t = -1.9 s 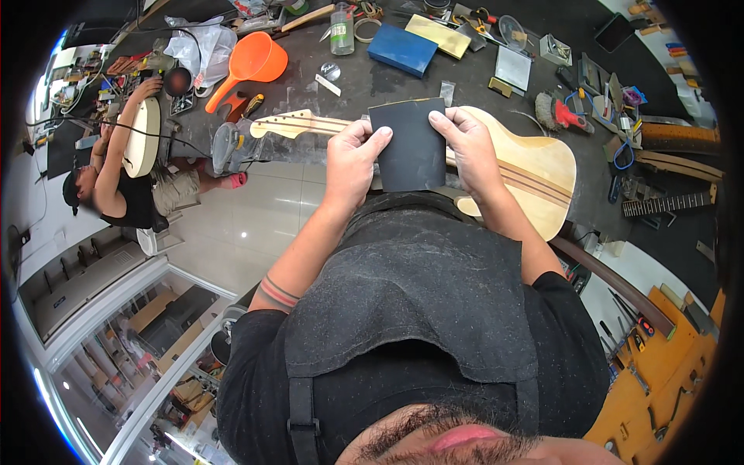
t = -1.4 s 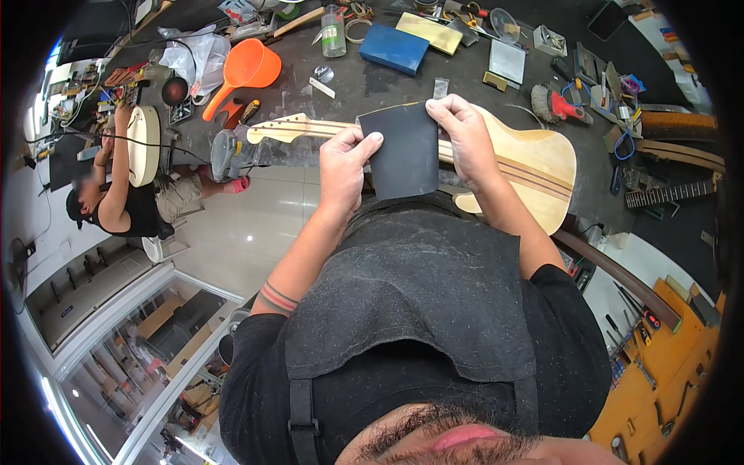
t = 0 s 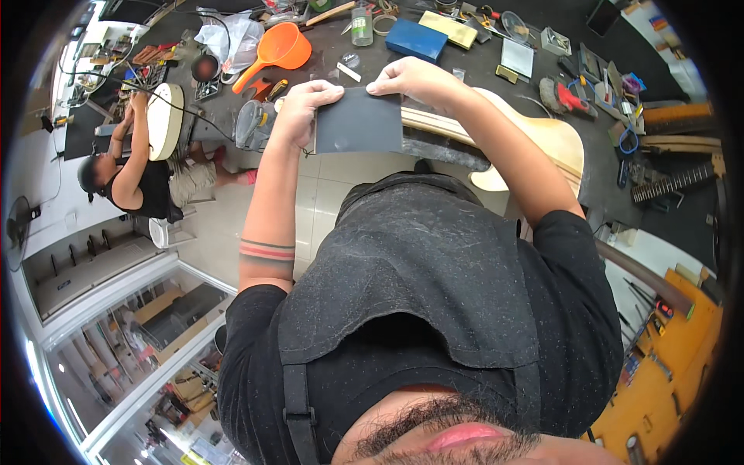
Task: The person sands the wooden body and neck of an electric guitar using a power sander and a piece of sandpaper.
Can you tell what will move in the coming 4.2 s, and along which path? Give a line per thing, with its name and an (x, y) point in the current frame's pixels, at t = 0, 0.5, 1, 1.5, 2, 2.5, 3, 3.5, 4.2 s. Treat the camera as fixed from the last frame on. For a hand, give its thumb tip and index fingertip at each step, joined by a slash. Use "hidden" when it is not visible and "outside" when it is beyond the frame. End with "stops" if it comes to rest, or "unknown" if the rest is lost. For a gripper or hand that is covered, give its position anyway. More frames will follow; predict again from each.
black sandpaper sheet with gold backing: (359, 122) (321, 180) (314, 193) (361, 160) (454, 129) (486, 138) (492, 140) (484, 154) (482, 182)
left hand: (340, 92)/(339, 97) (293, 153)/(295, 156) (284, 166)/(287, 169) (328, 133)/(333, 135) (447, 133)/(440, 126) (488, 143)/(485, 137) (487, 145)/(488, 140) (472, 156)/(469, 150) (467, 187)/(471, 183)
right hand: (371, 91)/(379, 95) (328, 145)/(343, 142) (321, 164)/(338, 157) (379, 121)/(391, 121) (466, 129)/(474, 124) (496, 137)/(499, 134) (497, 142)/(503, 137) (491, 147)/(497, 140) (493, 183)/(499, 178)

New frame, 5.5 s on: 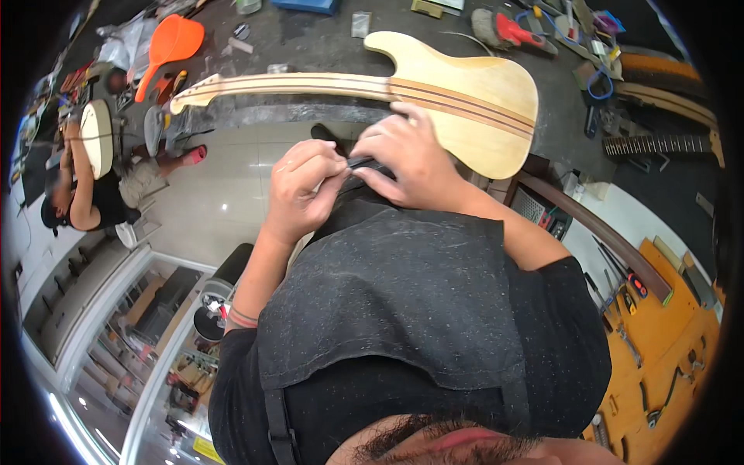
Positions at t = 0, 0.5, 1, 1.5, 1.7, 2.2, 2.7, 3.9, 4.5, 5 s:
black sandpaper sheet with gold backing: (360, 164) (339, 166) (335, 165) (346, 166) (343, 158) (355, 154) (339, 141) (322, 115) (366, 103) (358, 143)
left hand: (346, 169)/(339, 167) (327, 168)/(325, 166) (334, 164)/(333, 162) (340, 163)/(337, 158) (327, 163)/(325, 160) (334, 160)/(332, 154) (319, 139)/(315, 135) (247, 111)/(291, 74) (344, 123)/(355, 97) (341, 126)/(353, 101)
right hand: (365, 166)/(368, 159) (351, 168)/(354, 158) (361, 161)/(366, 154) (360, 164)/(366, 155) (366, 158)/(375, 148) (370, 151)/(377, 143) (376, 135)/(371, 121) (362, 119)/(378, 116) (394, 43)/(398, 17) (363, 135)/(360, 91)

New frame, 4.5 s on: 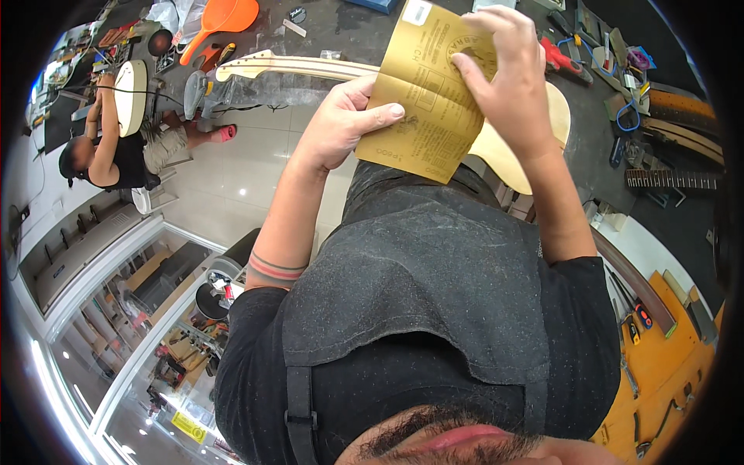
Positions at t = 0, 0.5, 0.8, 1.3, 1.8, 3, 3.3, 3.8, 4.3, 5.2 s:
black sandpaper sheet with gold backing: (428, 93) (415, 128) (417, 120) (415, 124) (408, 146) (392, 120) (392, 136) (440, 95) (343, 88) (273, 166)
left hand: (404, 108)/(415, 88) (403, 109)/(415, 90) (406, 107)/(386, 63) (406, 120)/(403, 108) (407, 127)/(401, 121) (359, 104)/(353, 103) (376, 126)/(371, 122) (309, 94)/(315, 86) (313, 81)/(284, 50) (222, 141)/(259, 112)
right hand: (463, 44)/(470, 22) (421, 121)/(425, 81) (426, 120)/(432, 91) (430, 130)/(432, 111) (426, 125)/(424, 115) (412, 106)/(423, 101) (409, 123)/(415, 122) (476, 67)/(471, 71) (384, 69)/(383, 51) (332, 140)/(327, 106)

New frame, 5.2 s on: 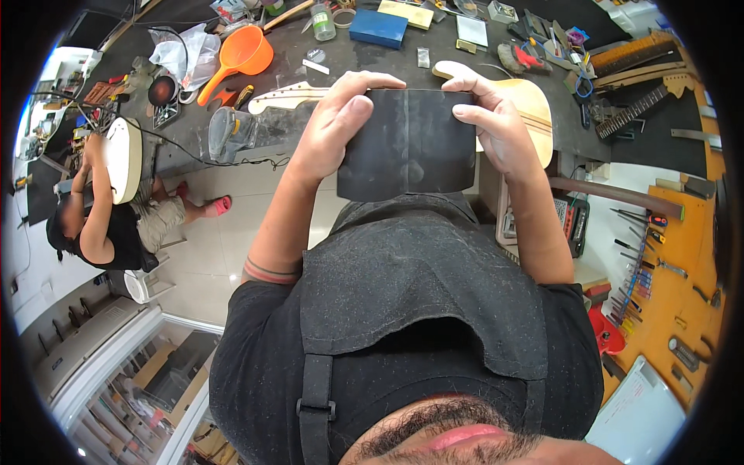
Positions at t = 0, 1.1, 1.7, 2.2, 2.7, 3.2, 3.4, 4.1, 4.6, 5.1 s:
black sandpaper sheet with gold backing: (407, 142) (398, 157) (400, 163) (408, 171) (379, 153) (413, 99) (424, 97) (347, 81) (381, 106) (474, 68)
gold-backed sandpaper half sheet: hidden hidden hidden hidden hidden hidden hidden (530, 108) (515, 53) (500, 17)
left hand: (370, 108)/(395, 90) (402, 113)/(411, 109) (411, 123)/(410, 127) (409, 115)/(410, 124) (365, 93)/(363, 106) (333, 106)/(349, 79) (373, 101)/(379, 95) (316, 104)/(329, 103) (377, 114)/(371, 109) (471, 75)/(456, 61)
right hand: (458, 113)/(446, 90) (434, 115)/(428, 99) (428, 125)/(427, 117) (422, 127)/(426, 118) (459, 120)/(464, 123) (471, 115)/(465, 107) (476, 114)/(470, 105) (551, 125)/(551, 123) (503, 66)/(506, 66) (475, 87)/(466, 44)

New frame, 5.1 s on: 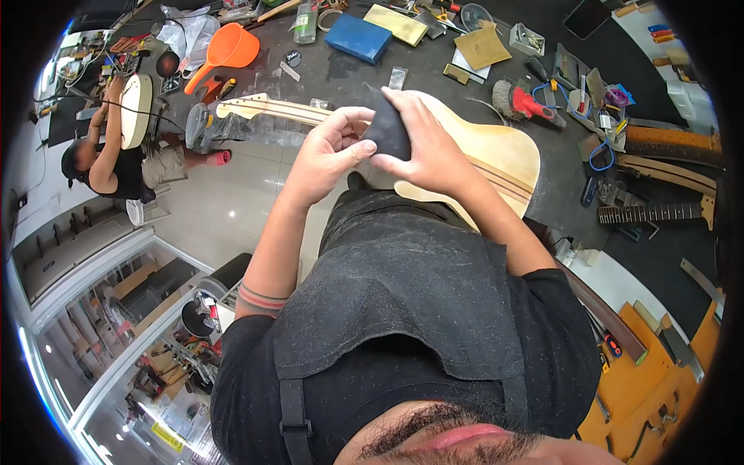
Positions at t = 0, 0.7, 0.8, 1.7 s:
black sandpaper sheet with gold backing: (386, 128) (445, 151) (446, 152) (434, 156)
left hand: (373, 139)/(373, 113) (430, 134)/(431, 118) (431, 134)/(432, 117) (415, 129)/(414, 123)
right hand: (373, 154)/(384, 95) (449, 138)/(441, 120) (449, 137)/(442, 119) (438, 136)/(429, 127)

